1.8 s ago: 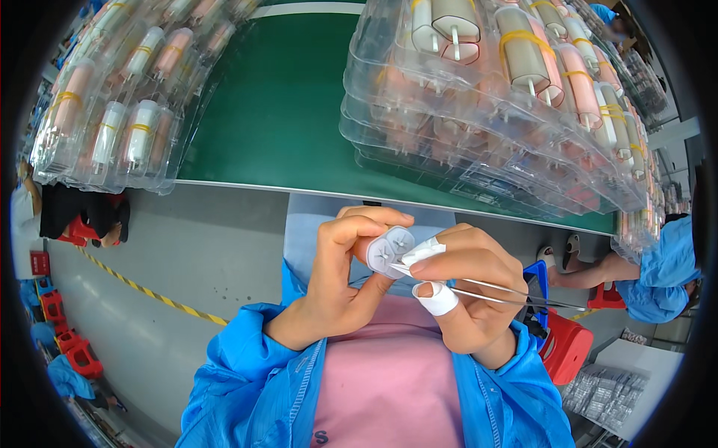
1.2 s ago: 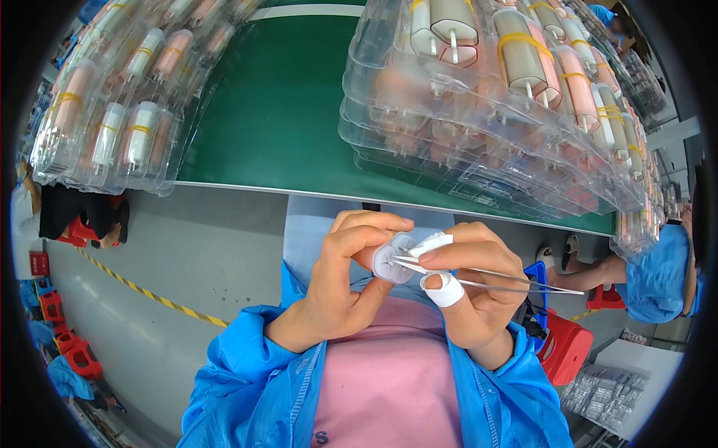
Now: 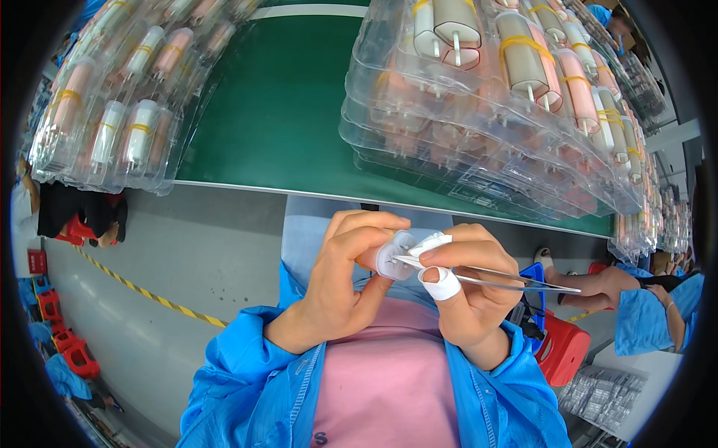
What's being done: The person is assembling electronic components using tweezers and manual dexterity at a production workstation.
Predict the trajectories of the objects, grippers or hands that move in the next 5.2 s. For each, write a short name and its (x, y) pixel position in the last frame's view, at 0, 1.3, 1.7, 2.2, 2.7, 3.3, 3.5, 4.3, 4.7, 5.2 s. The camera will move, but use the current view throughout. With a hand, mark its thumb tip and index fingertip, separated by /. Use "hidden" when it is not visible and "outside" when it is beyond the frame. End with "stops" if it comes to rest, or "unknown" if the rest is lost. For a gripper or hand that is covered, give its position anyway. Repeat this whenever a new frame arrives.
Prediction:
metal tweezers with white tips: (485, 276) (481, 270) (477, 276) (496, 242) (514, 258) (514, 258) (515, 257) (486, 283) (481, 284) (491, 272)
rubber-banded bundle of three tubes: (390, 255) (387, 251) (389, 250) (392, 253) (372, 243) (381, 255) (386, 256) (390, 259) (392, 257) (396, 257)
left hand: (395, 266)/(390, 236) (390, 259)/(386, 231) (390, 257)/(388, 231) (385, 258)/(391, 234) (391, 273)/(376, 220) (373, 269)/(397, 214) (379, 270)/(401, 216) (394, 275)/(404, 224) (391, 272)/(403, 220) (380, 258)/(405, 213)
right hand: (416, 272)/(425, 255) (412, 265)/(420, 247) (409, 263)/(412, 250) (430, 250)/(436, 233) (457, 262)/(465, 239) (458, 264)/(467, 240) (460, 263)/(469, 238) (412, 282)/(426, 262) (408, 281)/(420, 262) (414, 271)/(419, 256)

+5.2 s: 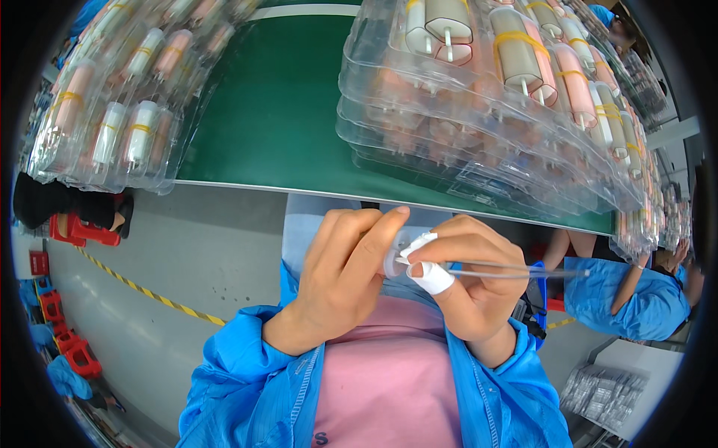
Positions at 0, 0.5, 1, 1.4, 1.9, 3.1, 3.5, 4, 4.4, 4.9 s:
metal tweezers with white tips: (489, 270) (490, 259) (516, 269) (526, 272) (625, 288) hidden (579, 130) (580, 143) (578, 144) (587, 150)
rubber-banded bundle of three tubes: (394, 255) (393, 254) (390, 248) (377, 243) (398, 247) (396, 159) outside outside outside outside
left hand: (378, 256)/(403, 210) (384, 266)/(403, 210) (385, 262)/(402, 206) (409, 275)/(403, 204) (433, 281)/(427, 208) (376, 192)/(414, 84) (382, 41)/outside outside outside unknown
right hand: (412, 269)/(416, 254) (425, 264)/(431, 247) (447, 272)/(459, 248) (458, 282)/(471, 251) (623, 287)/(615, 250) (560, 151)/(566, 146) (560, 137)/(562, 136) (559, 140)/(568, 134) (559, 140)/(562, 136) (569, 139)/(568, 138)

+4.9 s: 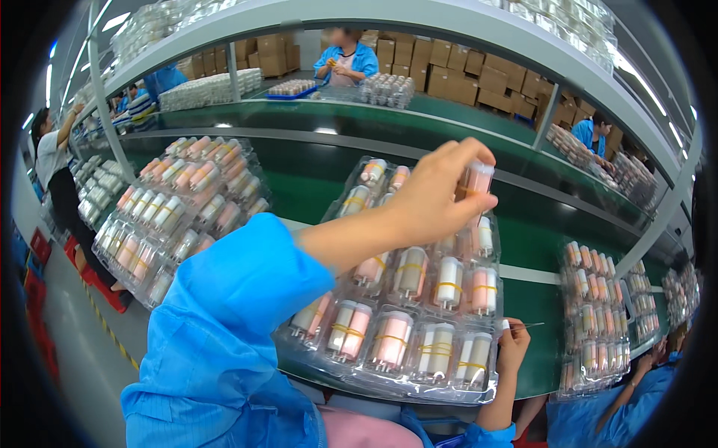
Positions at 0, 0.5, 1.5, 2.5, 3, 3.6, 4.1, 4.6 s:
metal tweezers with white tips: (523, 326) (528, 350) (353, 414) (354, 402) (339, 405) (337, 405) (339, 400) (341, 399)
rubber-banded bundle of three tubes: (476, 184) (270, 284) (280, 391) (293, 390) stops
left hand: (483, 208)/(486, 169) (256, 267)/(278, 270) (291, 410)/(299, 379) (300, 407)/(308, 374) (297, 405)/(301, 373) stops
right hand: (503, 322)/(503, 320) (514, 340)/(507, 337) (328, 415)/(330, 403) (329, 400)/(339, 392) (306, 402)/(313, 388) (303, 402)/(310, 388) (307, 397)/(312, 385) (308, 396)/(314, 385)

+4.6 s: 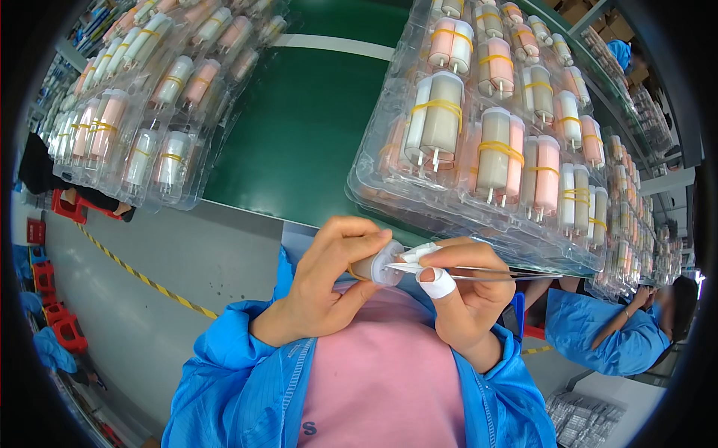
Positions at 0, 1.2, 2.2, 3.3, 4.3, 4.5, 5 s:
metal tweezers with white tips: (473, 273) (473, 287) (481, 278) (480, 274) (476, 282) (484, 285) (474, 266)
left hand: (376, 280)/(388, 235) (378, 274)/(383, 230) (377, 278)/(385, 232) (383, 283)/(385, 237) (377, 281)/(382, 232) (380, 291)/(382, 230) (385, 295)/(373, 224)

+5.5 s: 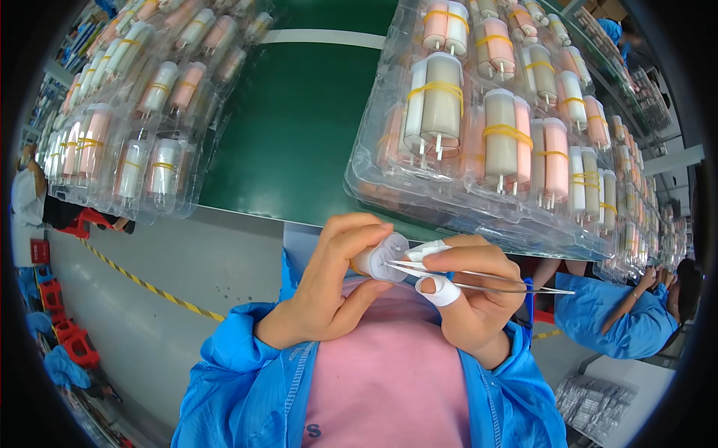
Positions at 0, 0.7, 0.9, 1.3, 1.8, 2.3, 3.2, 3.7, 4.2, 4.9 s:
left hand: (387, 283)/(387, 226) (389, 277)/(390, 229) (390, 277)/(391, 230) (387, 275)/(390, 230) (388, 277)/(388, 227) (380, 268)/(395, 230) (389, 282)/(384, 232) (388, 281)/(384, 233) unknown
right hand: (412, 283)/(429, 257) (415, 271)/(427, 254) (417, 268)/(427, 253) (415, 269)/(426, 252) (412, 271)/(426, 252) (412, 266)/(417, 250) (422, 265)/(435, 244) (418, 261)/(429, 242) unknown

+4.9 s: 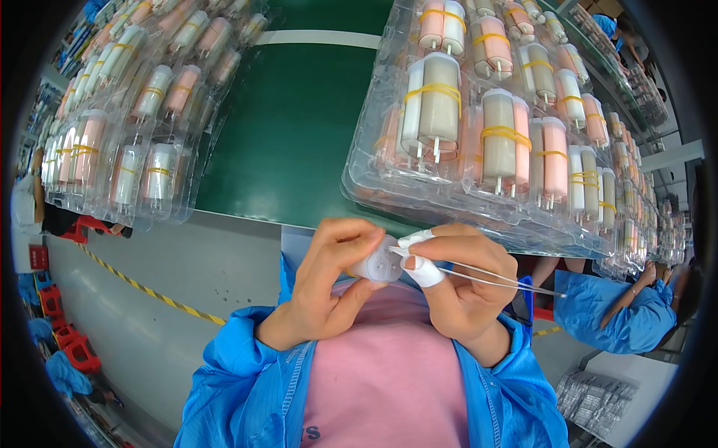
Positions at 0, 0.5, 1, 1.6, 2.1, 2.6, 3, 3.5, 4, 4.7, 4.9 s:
metal tweezers with white tips: (478, 274) (480, 276) (481, 281) (486, 305) (463, 287) (456, 308) stops
rubber-banded bundle of three tubes: (376, 259) (373, 263) (380, 264) (370, 290) (360, 289) (377, 290) (382, 287) stops
left hand: (383, 280)/(378, 236) (380, 286)/(375, 235) (377, 276)/(385, 243) (376, 314)/(372, 258) (391, 319)/(378, 268) (385, 305)/(385, 257) (387, 303)/(390, 257) stops
right hand: (412, 259)/(416, 245) (414, 266)/(424, 247) (408, 266)/(414, 251) (430, 305)/(447, 278) (425, 297)/(429, 269) (402, 310)/(413, 291) (395, 308)/(406, 290) stops

